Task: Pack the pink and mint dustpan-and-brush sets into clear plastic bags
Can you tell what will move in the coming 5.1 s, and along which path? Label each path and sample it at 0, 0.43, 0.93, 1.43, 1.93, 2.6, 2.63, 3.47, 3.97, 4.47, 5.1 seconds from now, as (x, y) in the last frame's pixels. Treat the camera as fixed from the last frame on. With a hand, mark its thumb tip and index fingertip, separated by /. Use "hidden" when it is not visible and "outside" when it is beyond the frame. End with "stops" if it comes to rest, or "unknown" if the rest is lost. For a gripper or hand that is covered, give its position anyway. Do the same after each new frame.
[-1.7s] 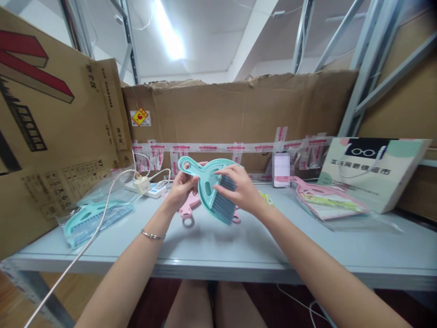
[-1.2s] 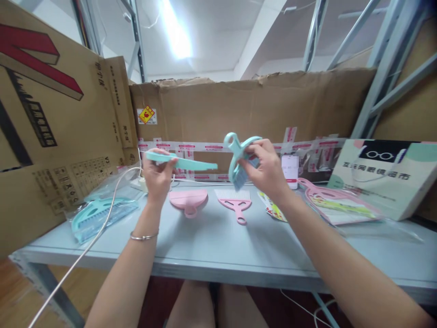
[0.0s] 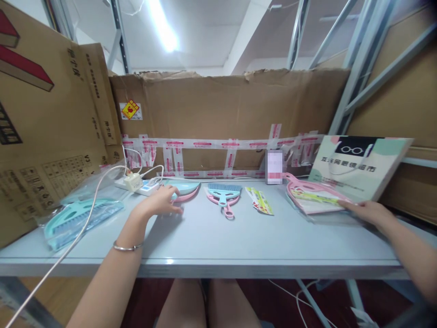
pink dustpan: (314, 195) (305, 176) (208, 179) (197, 177) (206, 176) (206, 168) (205, 168) (219, 175) (207, 183) (218, 176) (211, 174)
pink hand brush: (316, 196) (307, 177) (208, 180) (198, 179) (206, 178) (208, 171) (207, 171) (221, 176) (211, 183) (221, 177) (215, 175)
yellow-green label card: (316, 196) (311, 175) (208, 181) (200, 179) (209, 182) (216, 192) (217, 191) (229, 191) (227, 196) (229, 190) (233, 188)
clear plastic bag: (323, 200) (312, 182) (210, 188) (201, 183) (209, 177) (208, 160) (207, 160) (217, 161) (188, 162) (100, 171) (90, 188)
left hand: (183, 210)/(181, 198) (190, 180)/(187, 176) (192, 165)/(192, 168) (176, 164)/(179, 172) (187, 166)/(189, 170) (178, 150)/(184, 156) (178, 149)/(184, 155) (188, 151)/(195, 163) (188, 165)/(183, 171) (86, 167)/(62, 153) (200, 164)/(200, 160)
right hand: (340, 198)/(352, 203) (331, 172)/(338, 171) (226, 176)/(226, 178) (227, 185)/(236, 181) (220, 183)/(222, 187) (220, 186)/(221, 184) (221, 186)/(222, 184) (228, 185)/(230, 181) (224, 189)/(226, 183) (233, 184)/(235, 177) (238, 180)/(239, 177)

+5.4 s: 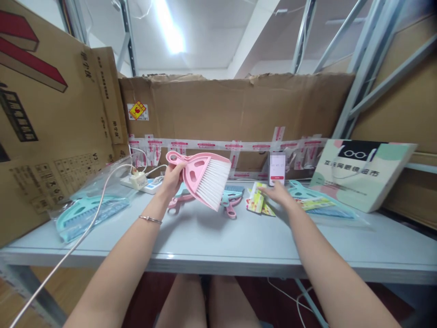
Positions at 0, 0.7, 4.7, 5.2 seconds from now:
pink dustpan: (202, 177) (204, 173) (179, 185) (179, 185)
pink hand brush: (207, 179) (212, 182) (226, 198) (226, 198)
mint dustpan: (319, 202) (319, 202) (209, 180) (206, 184)
mint hand brush: (322, 204) (322, 204) (213, 182) (210, 186)
clear plastic bag: (330, 210) (330, 210) (174, 149) (148, 159)
left hand: (189, 163)/(190, 160) (196, 165)/(191, 156) (141, 148)/(149, 155) unknown

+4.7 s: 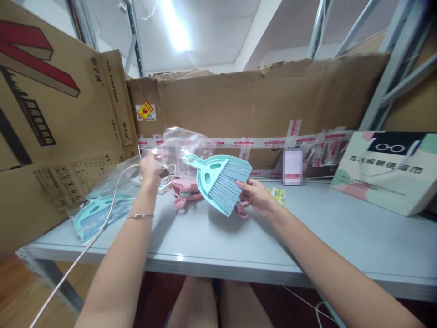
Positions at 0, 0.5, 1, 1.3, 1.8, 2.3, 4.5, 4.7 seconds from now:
mint dustpan: (218, 180) (215, 184) (219, 177) (210, 179) (191, 160) (194, 178) (198, 193) (218, 204)
mint hand brush: (222, 182) (220, 186) (224, 178) (213, 180) (219, 172) hidden (246, 191) (246, 191)
clear plastic bag: (182, 149) (153, 161) (118, 175) stops
right hand: (232, 183)/(234, 183) (230, 184)/(233, 184) (234, 179)/(235, 180) (241, 174)/(244, 170) (225, 173)/(225, 171) unknown

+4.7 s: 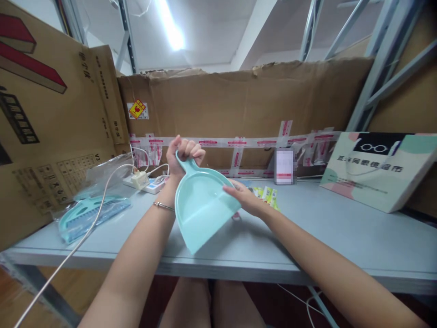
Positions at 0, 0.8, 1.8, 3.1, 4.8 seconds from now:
mint dustpan: (203, 204) (211, 200) (215, 193) (214, 197) (213, 197)
mint hand brush: (237, 191) (237, 191) (285, 152) (205, 204) (204, 205)
left hand: (174, 130)/(182, 153) (209, 174)/(213, 175) (208, 172)/(212, 172) (214, 181)/(216, 182) (211, 180)/(210, 185)
right hand: (220, 187)/(215, 186) (251, 181)/(253, 179) (300, 152)/(288, 155) (217, 176)/(220, 174) (269, 171)/(278, 175)

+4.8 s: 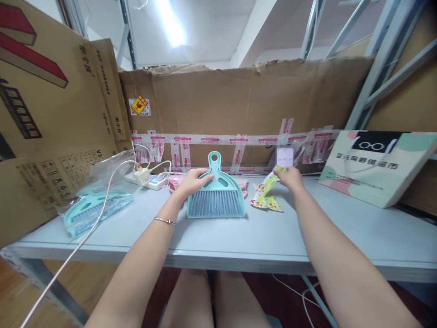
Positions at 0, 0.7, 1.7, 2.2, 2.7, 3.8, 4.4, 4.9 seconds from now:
mint dustpan: (216, 192) (211, 178) (213, 174) (213, 176) (213, 170) (222, 172) (238, 164) (234, 166)
mint hand brush: (216, 195) (212, 179) (215, 176) (215, 178) (216, 172) (225, 174) (240, 166) (237, 168)
yellow-green label card: (268, 184) (213, 193) (218, 182) (221, 182) (218, 171) (228, 172) (243, 164) (239, 166)
clear plastic bag: (111, 169) (111, 169) (111, 169) (111, 169) (111, 169) (115, 164) (168, 177) (190, 178)
left hand: (215, 175)/(213, 181) (207, 164)/(206, 166) (205, 158)/(205, 163) (218, 181)/(211, 168) (212, 174)/(207, 165) (111, 150)/(108, 152) (165, 176)/(175, 173) (201, 179)/(194, 173)
right hand: (271, 168)/(279, 171) (217, 188)/(221, 184) (221, 175)/(226, 176) (222, 176)/(228, 177) (231, 166)/(240, 169) (226, 170)/(225, 171) (239, 164)/(239, 161) (237, 166)/(238, 163)

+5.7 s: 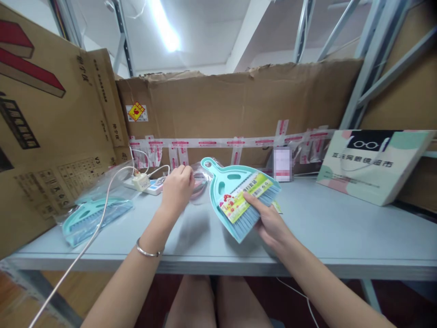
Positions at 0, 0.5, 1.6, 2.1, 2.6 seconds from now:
mint dustpan: (239, 197) (245, 237) (234, 298) (243, 293) (236, 288)
mint hand brush: (242, 199) (248, 240) (235, 302) (244, 298) (237, 293)
yellow-green label card: (246, 196) (251, 235) (236, 312) (247, 305) (238, 299)
clear plastic bag: (197, 183) (217, 192) (226, 248) (226, 259) (213, 258)
left hand: (190, 177)/(192, 179) (201, 189)/(202, 191) (183, 284)/(182, 262) (195, 296)/(198, 292) (218, 313)/(202, 280)
right hand: (243, 193)/(244, 187) (250, 228)/(245, 222) (243, 311)/(246, 284) (253, 308)/(258, 281) (243, 305)/(240, 273)

